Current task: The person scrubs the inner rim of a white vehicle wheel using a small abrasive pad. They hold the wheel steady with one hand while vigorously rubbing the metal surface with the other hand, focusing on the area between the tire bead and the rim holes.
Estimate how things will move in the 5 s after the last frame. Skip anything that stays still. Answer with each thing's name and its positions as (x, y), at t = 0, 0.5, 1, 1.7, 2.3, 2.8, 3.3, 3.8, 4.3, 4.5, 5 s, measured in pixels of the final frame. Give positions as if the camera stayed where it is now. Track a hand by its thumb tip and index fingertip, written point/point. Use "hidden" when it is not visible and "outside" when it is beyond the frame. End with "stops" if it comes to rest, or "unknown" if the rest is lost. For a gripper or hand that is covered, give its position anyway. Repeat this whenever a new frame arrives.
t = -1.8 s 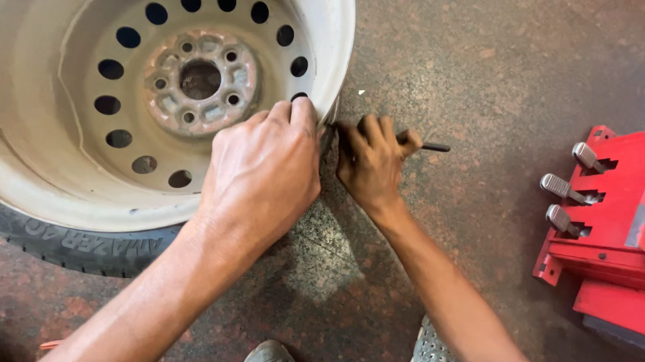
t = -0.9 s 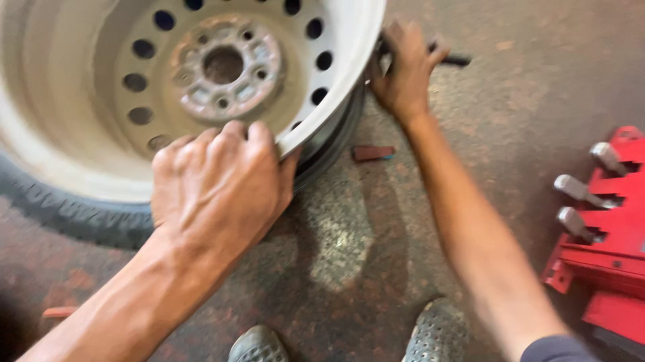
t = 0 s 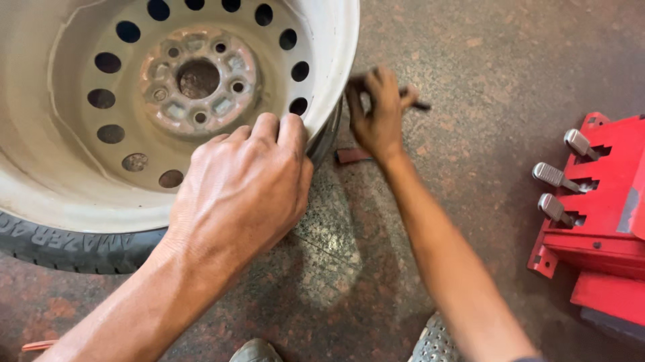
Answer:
white steel wheel rim: (171, 75) (164, 72) (166, 72) (163, 57) (171, 72) (162, 83) (131, 73) (130, 60) (144, 43) (148, 47) (153, 45)
thin black scraping tool: (413, 102) (419, 137) (422, 122) (423, 116) (432, 93) (422, 141) (398, 19) outside (410, 61) (414, 78) (404, 79)
left hand: (296, 154)/(277, 137) (299, 150)/(279, 137) (304, 156)/(284, 128) (295, 150)/(274, 134) (299, 153)/(282, 134) (295, 161)/(279, 136) (203, 171)/(162, 173) (271, 132)/(267, 136) (268, 110)/(253, 128) (269, 115)/(258, 132) (277, 115)/(259, 132)
right hand: (347, 90)/(347, 87) (344, 109)/(344, 107) (348, 109)/(348, 105) (346, 99)/(345, 93) (356, 87)/(356, 87) (345, 122)/(341, 117) outside outside (337, 59)/(335, 57) (340, 75)/(338, 75) (343, 79)/(340, 75)

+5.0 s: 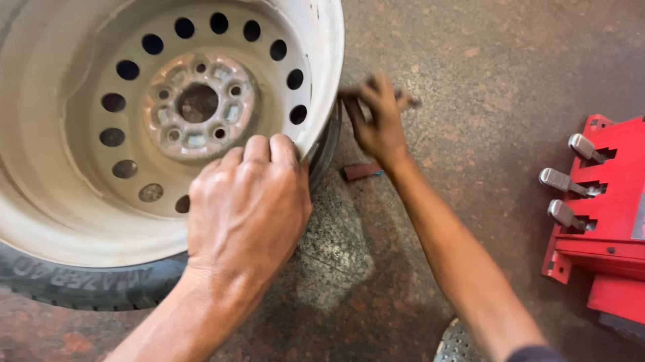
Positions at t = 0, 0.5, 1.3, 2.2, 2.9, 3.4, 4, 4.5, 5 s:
white steel wheel rim: (169, 99) (171, 106) (166, 111) (167, 113) (140, 107) (120, 106) (127, 96) (138, 103) (132, 101)
thin black scraping tool: (405, 101) (428, 90) (410, 164) (423, 144) (380, 60) outside (400, 134) (394, 113) (401, 114)
left hand: (289, 153)/(272, 169) (281, 150)/(270, 169) (281, 152)/(275, 156) (282, 153)/(276, 158) (200, 221)/(152, 209) (257, 183)/(213, 189) (259, 169)/(215, 181) (260, 175)/(219, 186) (259, 175)/(217, 187)
right hand: (346, 105)/(343, 101) (341, 94)/(342, 88) (338, 144)/(331, 135) (346, 135)/(338, 129) (354, 33)/(356, 9) outside (324, 124)/(320, 123) (329, 106)/(323, 101) (329, 102)/(327, 100)

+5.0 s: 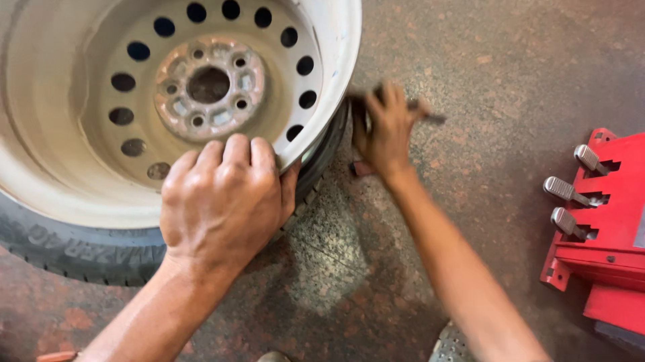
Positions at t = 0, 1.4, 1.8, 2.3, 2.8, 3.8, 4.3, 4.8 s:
white steel wheel rim: (181, 78) (175, 81) (167, 85) (158, 97) (176, 88) (181, 85) (174, 89) (176, 94)
thin black scraping tool: (423, 116) (421, 145) (414, 37) (417, 65) (418, 83) (409, 96) (426, 99) (419, 146)
left hand: (292, 161)/(251, 170) (290, 155)/(251, 152) (203, 190)/(149, 179) (288, 181)/(240, 185) (278, 161)/(235, 161) (277, 164)/(238, 166) (281, 164)/(237, 169) (287, 159)/(242, 163)
right hand: (353, 100)/(352, 98) (346, 118)/(339, 113) (385, 16)/(381, 13) outside (349, 76)/(345, 69) (350, 90)/(348, 88) (351, 97)/(347, 94) (341, 122)/(336, 116)

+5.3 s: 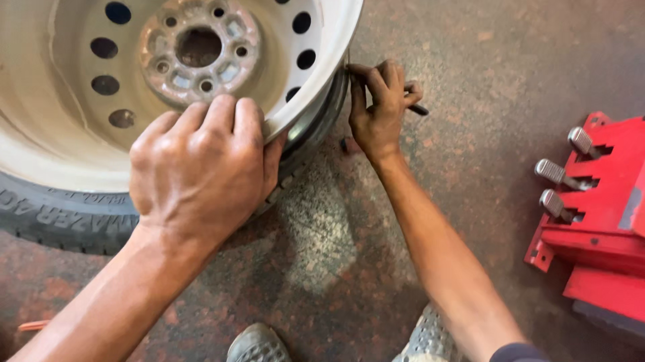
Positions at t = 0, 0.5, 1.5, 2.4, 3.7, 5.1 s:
white steel wheel rim: (173, 48) (163, 50) (143, 32) (165, 39) (171, 37) (165, 42)
thin black scraping tool: (412, 106) (425, 83) (424, 9) (434, 103) (410, 70) (411, 143)
left hand: (278, 125)/(235, 124) (280, 136)/(233, 144) (236, 151)/(185, 145) (279, 118)/(256, 117) (284, 125)/(253, 126) (287, 122)/(264, 111)
right hand: (349, 88)/(345, 83) (345, 77)/(343, 72) outside (349, 78)/(346, 78) (349, 52)/(348, 49) (340, 111)/(337, 103)

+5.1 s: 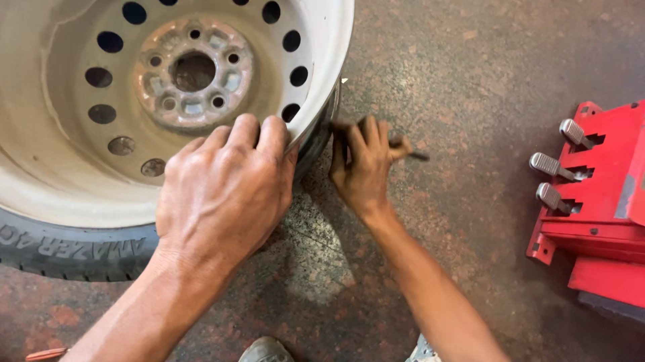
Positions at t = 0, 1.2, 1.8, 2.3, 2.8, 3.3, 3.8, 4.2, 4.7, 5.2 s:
white steel wheel rim: (167, 70) (146, 64) (167, 66) (172, 65) (174, 65) (171, 60) (180, 61) (176, 60) (175, 69) (183, 66)
thin black scraping tool: (409, 152) hidden (429, 69) (435, 91) (430, 94) (414, 123) (415, 75) (437, 98) (433, 116) (419, 134)
left hand: (287, 140)/(264, 129) (283, 161)/(237, 160) (287, 134)/(258, 125) (283, 140)/(267, 137) (283, 136)/(268, 138) (284, 138)/(266, 139) (281, 146)/(262, 143) (284, 143)/(270, 138) (285, 145)/(275, 137) (290, 135)/(274, 135)
right hand: (338, 123)/(335, 116) outside (355, 59)/(352, 48) (358, 82)/(357, 80) (356, 87)/(355, 88) (350, 103)/(349, 102) (349, 61)/(351, 61) (354, 83)/(356, 80) (355, 104)/(354, 100) (352, 112)/(350, 105)

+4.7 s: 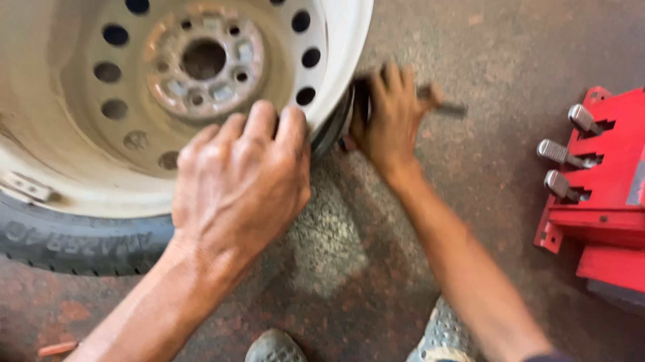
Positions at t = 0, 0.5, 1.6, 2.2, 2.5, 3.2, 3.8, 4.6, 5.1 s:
white steel wheel rim: (178, 60) (186, 57) (165, 57) (166, 51) (166, 44) (176, 49) (172, 44) (177, 61) (174, 70)
thin black scraping tool: (439, 105) (425, 123) hidden (432, 85) (435, 77) (421, 93) (404, 103) (440, 96) (432, 112)
left hand: (292, 136)/(281, 128) (297, 126)/(280, 127) (284, 145)/(234, 155) (275, 135)/(226, 139) (278, 138)/(230, 142) (279, 138)/(232, 145) (276, 138)/(226, 144) (285, 139)/(236, 143) (288, 139)/(239, 137)

